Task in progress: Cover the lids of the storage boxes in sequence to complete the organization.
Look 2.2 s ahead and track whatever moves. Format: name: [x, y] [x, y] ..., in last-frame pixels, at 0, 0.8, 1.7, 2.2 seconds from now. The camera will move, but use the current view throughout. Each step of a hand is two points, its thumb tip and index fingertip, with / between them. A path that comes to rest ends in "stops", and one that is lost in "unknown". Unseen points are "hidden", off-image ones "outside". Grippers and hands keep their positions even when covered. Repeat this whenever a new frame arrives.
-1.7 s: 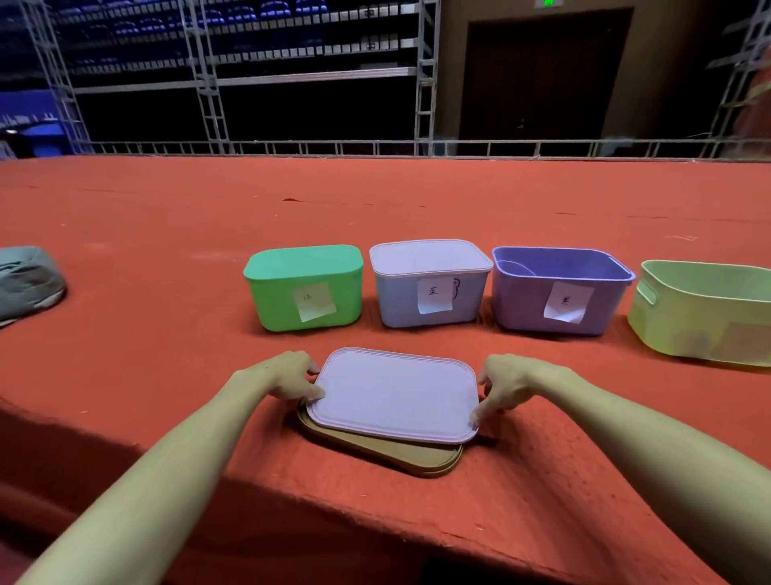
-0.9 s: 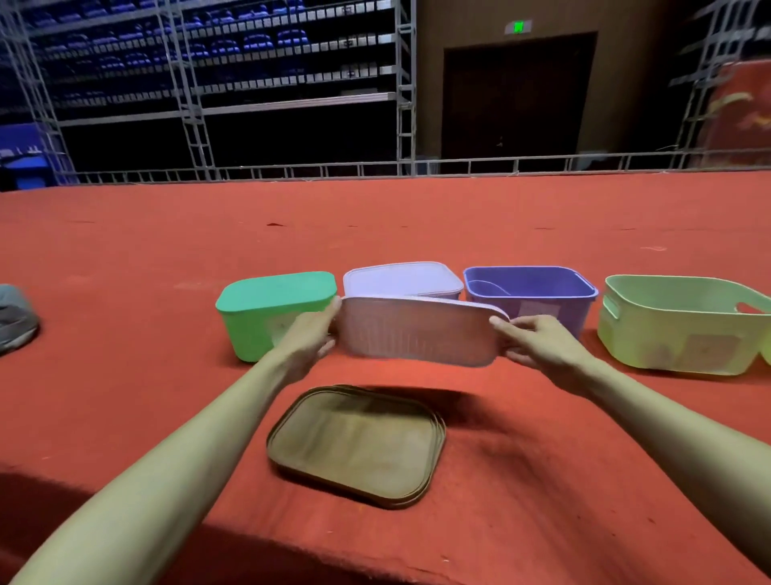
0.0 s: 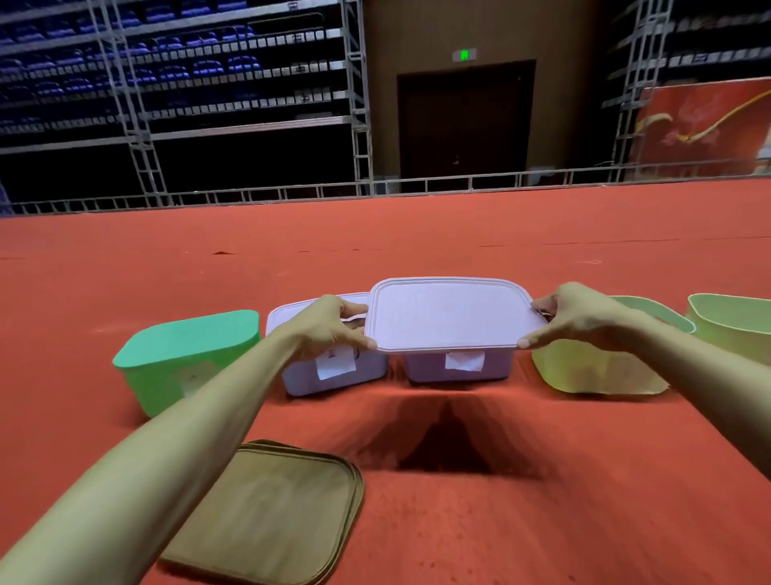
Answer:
light purple lid: [453, 314] [463, 290] [460, 299] [469, 298]
left hand: [370, 352]/[379, 322] [408, 322]/[386, 306] [406, 329]/[392, 315] [417, 329]/[399, 312]
right hand: [513, 348]/[555, 320] [502, 318]/[526, 302] [504, 328]/[522, 310] [513, 326]/[528, 321]

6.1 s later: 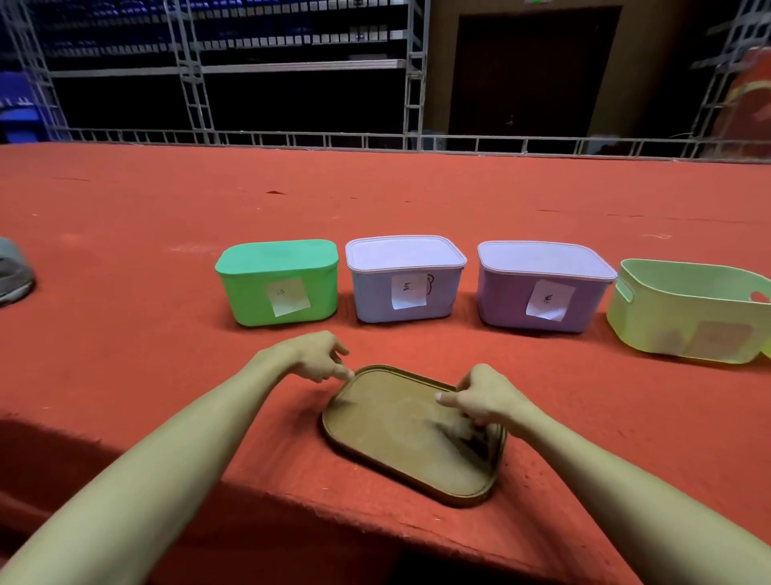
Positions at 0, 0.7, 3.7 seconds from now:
brown lid: [412, 431] [413, 430] [721, 275]
left hand: [352, 379]/[344, 355] [361, 390]/[340, 400] [650, 294]/[640, 279]
right hand: [435, 396]/[468, 405] [488, 444]/[510, 447] outside

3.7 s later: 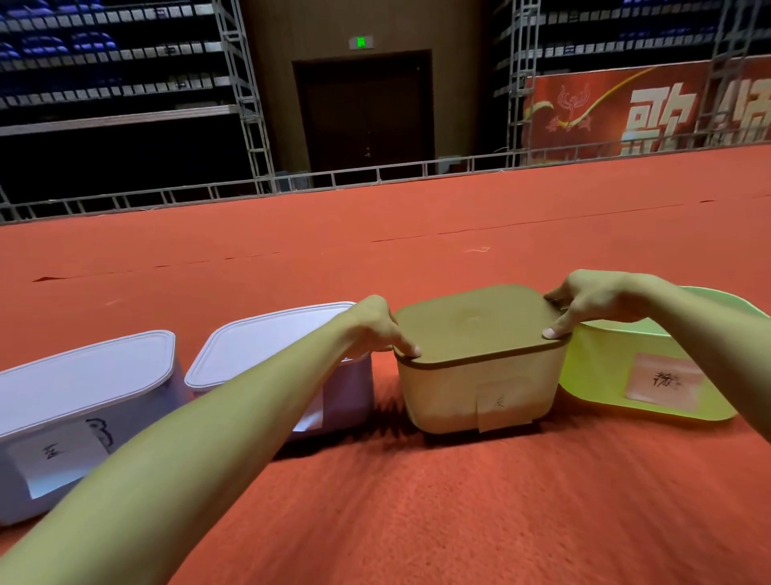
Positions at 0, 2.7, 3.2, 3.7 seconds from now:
right hand: [550, 342]/[545, 319] [483, 350]/[486, 309] unknown

